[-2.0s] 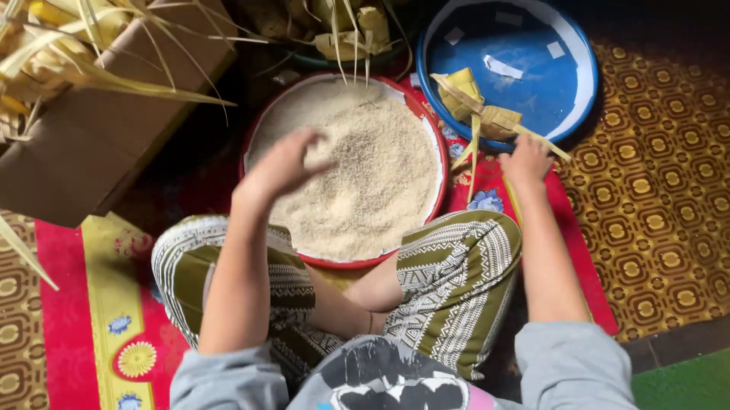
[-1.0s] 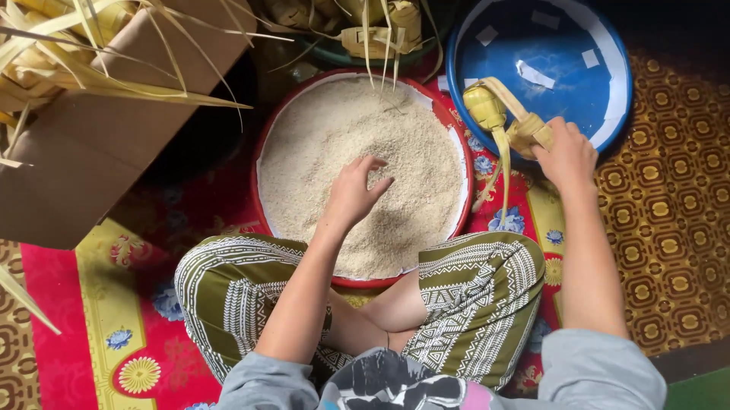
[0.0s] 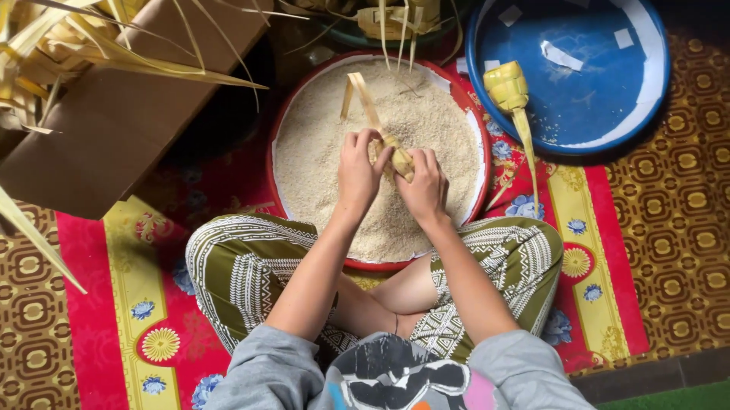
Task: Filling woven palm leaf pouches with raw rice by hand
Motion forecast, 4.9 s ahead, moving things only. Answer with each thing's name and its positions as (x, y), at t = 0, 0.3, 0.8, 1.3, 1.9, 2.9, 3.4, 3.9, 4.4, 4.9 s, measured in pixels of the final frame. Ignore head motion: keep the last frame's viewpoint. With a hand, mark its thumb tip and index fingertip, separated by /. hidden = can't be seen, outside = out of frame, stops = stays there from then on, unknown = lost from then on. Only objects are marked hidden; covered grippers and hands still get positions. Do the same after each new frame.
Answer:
woven palm leaf pouch: (392, 156) (399, 164) (396, 167) (393, 162) (374, 158) (358, 168) (373, 170) stops
left hand: (394, 147)/(380, 138) (396, 157)/(384, 150) (387, 149)/(379, 149) (374, 147)/(385, 139) (370, 137)/(373, 127) (374, 159)/(368, 155) (392, 177)/(381, 162) (389, 183)/(380, 163) stops
right hand: (394, 171)/(405, 158) (389, 178)/(406, 151) (386, 183)/(405, 153) (388, 177)/(405, 155) (370, 170)/(372, 153) (377, 161)/(377, 146) (390, 185)/(393, 159) (429, 148)/(420, 166) (427, 128)/(420, 153) (399, 163)/(399, 173)

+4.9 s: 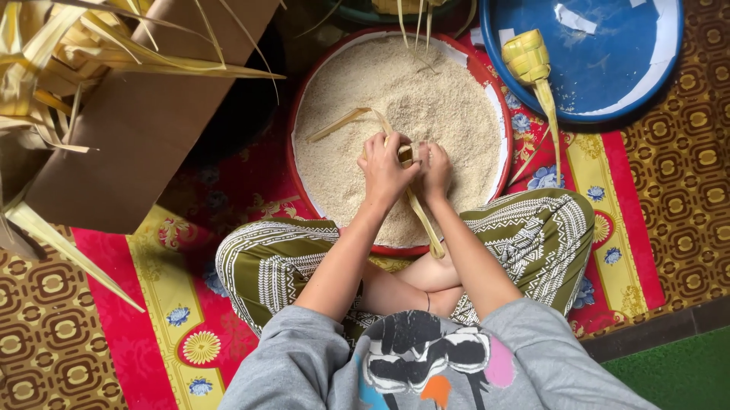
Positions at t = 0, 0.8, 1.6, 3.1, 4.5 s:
right hand: (420, 145)/(419, 154) (424, 148)/(425, 143) (452, 119)/(450, 148) (418, 154)/(422, 147) (448, 118)/(449, 146)

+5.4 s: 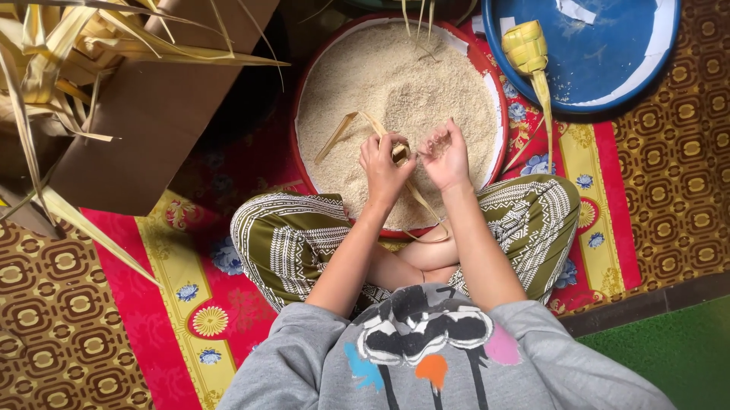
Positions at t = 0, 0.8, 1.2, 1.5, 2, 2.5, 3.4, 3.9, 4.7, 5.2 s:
left hand: (415, 159)/(403, 142) (414, 146)/(402, 137) (415, 152)/(402, 143) (416, 149)/(402, 146) stops
right hand: (450, 119)/(444, 136) (433, 144)/(427, 148) (442, 105)/(435, 128) (415, 151)/(419, 137) (451, 113)/(445, 135) (417, 160)/(429, 151) (420, 172)/(422, 170) (417, 131)/(418, 123) (425, 133)/(426, 125) (419, 177)/(420, 172)

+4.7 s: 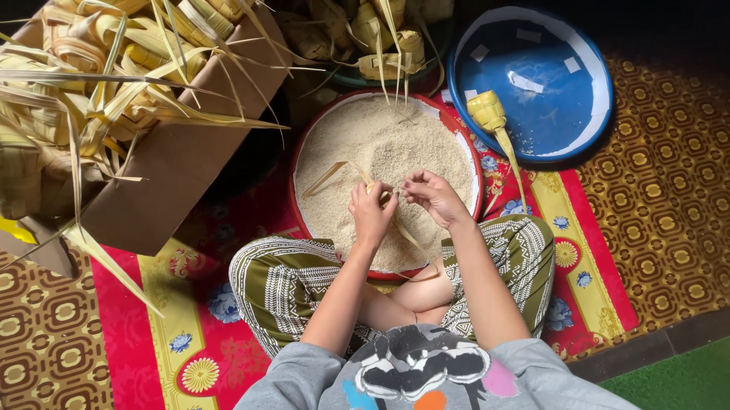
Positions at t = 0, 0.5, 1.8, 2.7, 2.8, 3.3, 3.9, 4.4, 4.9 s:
right hand: (405, 185)/(406, 179) (407, 229)/(408, 223) (401, 190)/(404, 177) (406, 171)/(406, 171) (399, 195)/(397, 193) (416, 157)/(412, 170) (412, 172)/(410, 174) (414, 155)/(412, 164) (396, 177)/(402, 177)

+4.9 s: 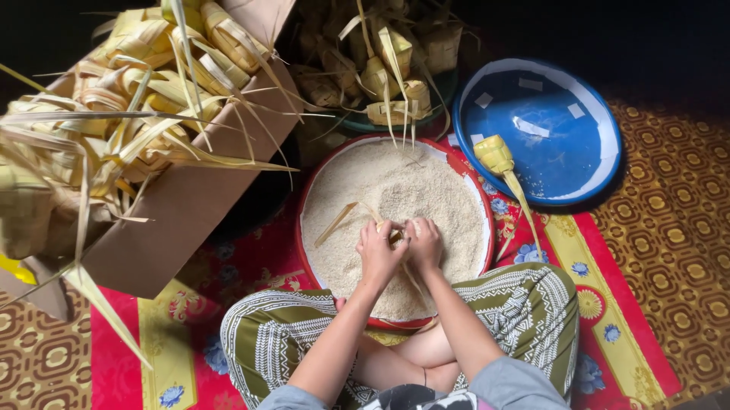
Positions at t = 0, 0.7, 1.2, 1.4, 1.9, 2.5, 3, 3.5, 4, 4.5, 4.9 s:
right hand: (405, 224)/(411, 224) (420, 215)/(431, 209) (417, 220)/(416, 220) (431, 203)/(425, 216) (407, 224)/(416, 216) (415, 217)/(416, 217) (420, 205)/(420, 210) (403, 236)/(410, 234) (432, 193)/(429, 212) (409, 236)/(417, 230) (411, 228)/(416, 238)

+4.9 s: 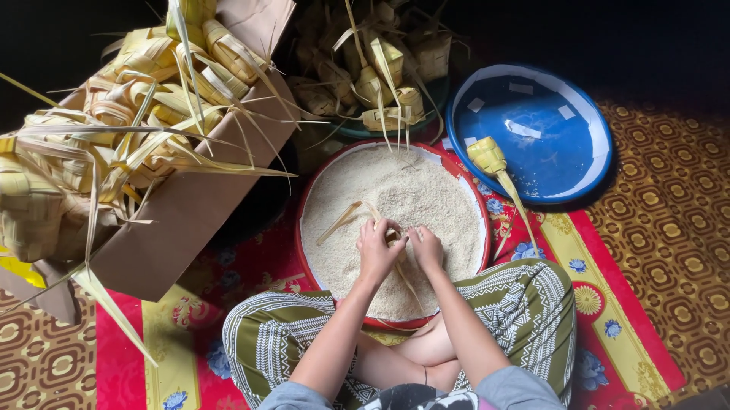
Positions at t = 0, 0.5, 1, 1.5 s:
right hand: (407, 228)/(413, 238) (408, 228)/(410, 239) (429, 209)/(427, 223) (411, 190)/(414, 212)

